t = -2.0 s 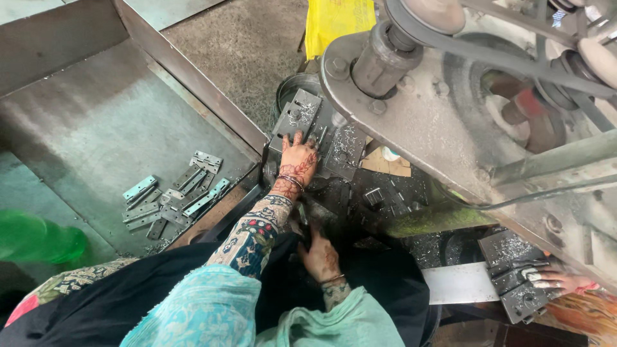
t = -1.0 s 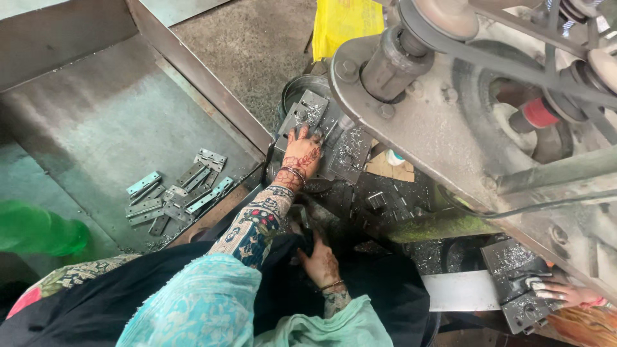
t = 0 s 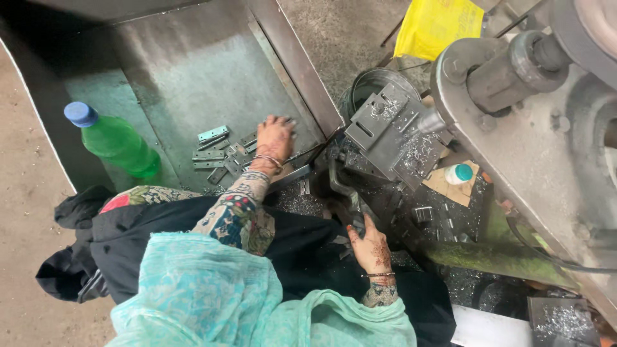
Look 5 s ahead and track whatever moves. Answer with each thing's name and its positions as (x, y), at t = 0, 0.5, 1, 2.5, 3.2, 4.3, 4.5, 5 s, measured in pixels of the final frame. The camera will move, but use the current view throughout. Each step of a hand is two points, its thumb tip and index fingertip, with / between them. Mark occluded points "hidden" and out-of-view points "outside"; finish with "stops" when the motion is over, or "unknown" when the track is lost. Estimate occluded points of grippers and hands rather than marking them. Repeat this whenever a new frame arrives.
dark metal machine lever handle: (353, 200) (356, 196) (363, 196) (356, 214) (350, 216) (362, 201) (353, 216) (362, 201)
steel hinge: (258, 146) (255, 139) (335, 124) (406, 126) (407, 128) (410, 121) stops
left hand: (294, 136)/(296, 123) (263, 139)/(259, 137) (317, 129)/(321, 108) (392, 143)/(390, 134) (391, 142)/(393, 132) (392, 135)/(399, 128) (391, 138)/(397, 131) (390, 135)/(398, 126)
right hand: (350, 227)/(368, 213) (351, 223)/(368, 208) (350, 225)/(368, 209) (342, 232)/(364, 212) (337, 234)/(358, 218) (353, 220)/(369, 204) (339, 234)/(362, 214) (354, 222)/(368, 207)

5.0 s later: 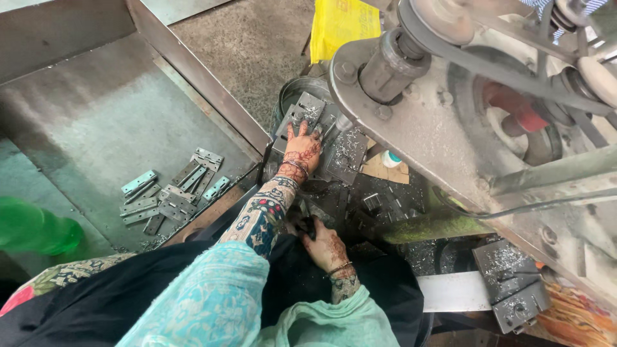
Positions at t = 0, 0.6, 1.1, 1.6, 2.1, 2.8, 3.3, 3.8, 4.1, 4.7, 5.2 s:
left hand: (315, 147)/(320, 137) (320, 140)/(325, 130) (294, 190)/(304, 176) (299, 191)/(301, 178) (303, 175)/(307, 154) (313, 156)/(318, 150) (313, 158)/(320, 145) (314, 155)/(321, 141) (319, 145)/(322, 137) (322, 147)/(325, 137) (307, 152)/(309, 138)
right hand: (303, 236)/(314, 218) (292, 247)/(309, 223) (296, 244)/(310, 221) (324, 211)/(332, 195) (321, 182)/(322, 168) (300, 252)/(315, 228) (305, 241)/(316, 219) (298, 251)/(313, 227) (296, 246)/(310, 223) (301, 242)/(313, 222) (303, 244)/(318, 223)

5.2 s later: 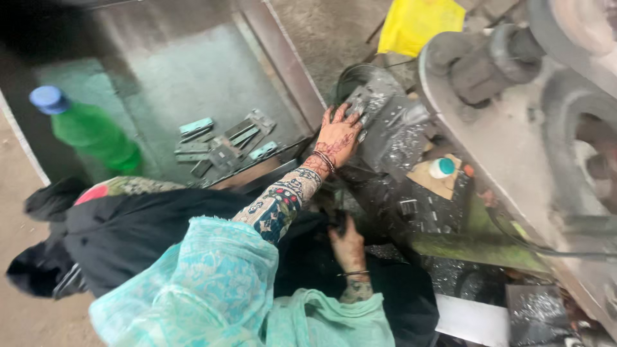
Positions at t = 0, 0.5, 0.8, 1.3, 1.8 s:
dark metal machine lever handle: (338, 205) (333, 191) (336, 192) (338, 193) (344, 200)
steel hinge: (224, 154) (210, 151) (218, 150) (277, 126) (367, 144)
left hand: (355, 138)/(361, 124) (236, 158)/(208, 145) (231, 160)/(208, 144) (279, 136)/(265, 110) (352, 155)/(359, 136)

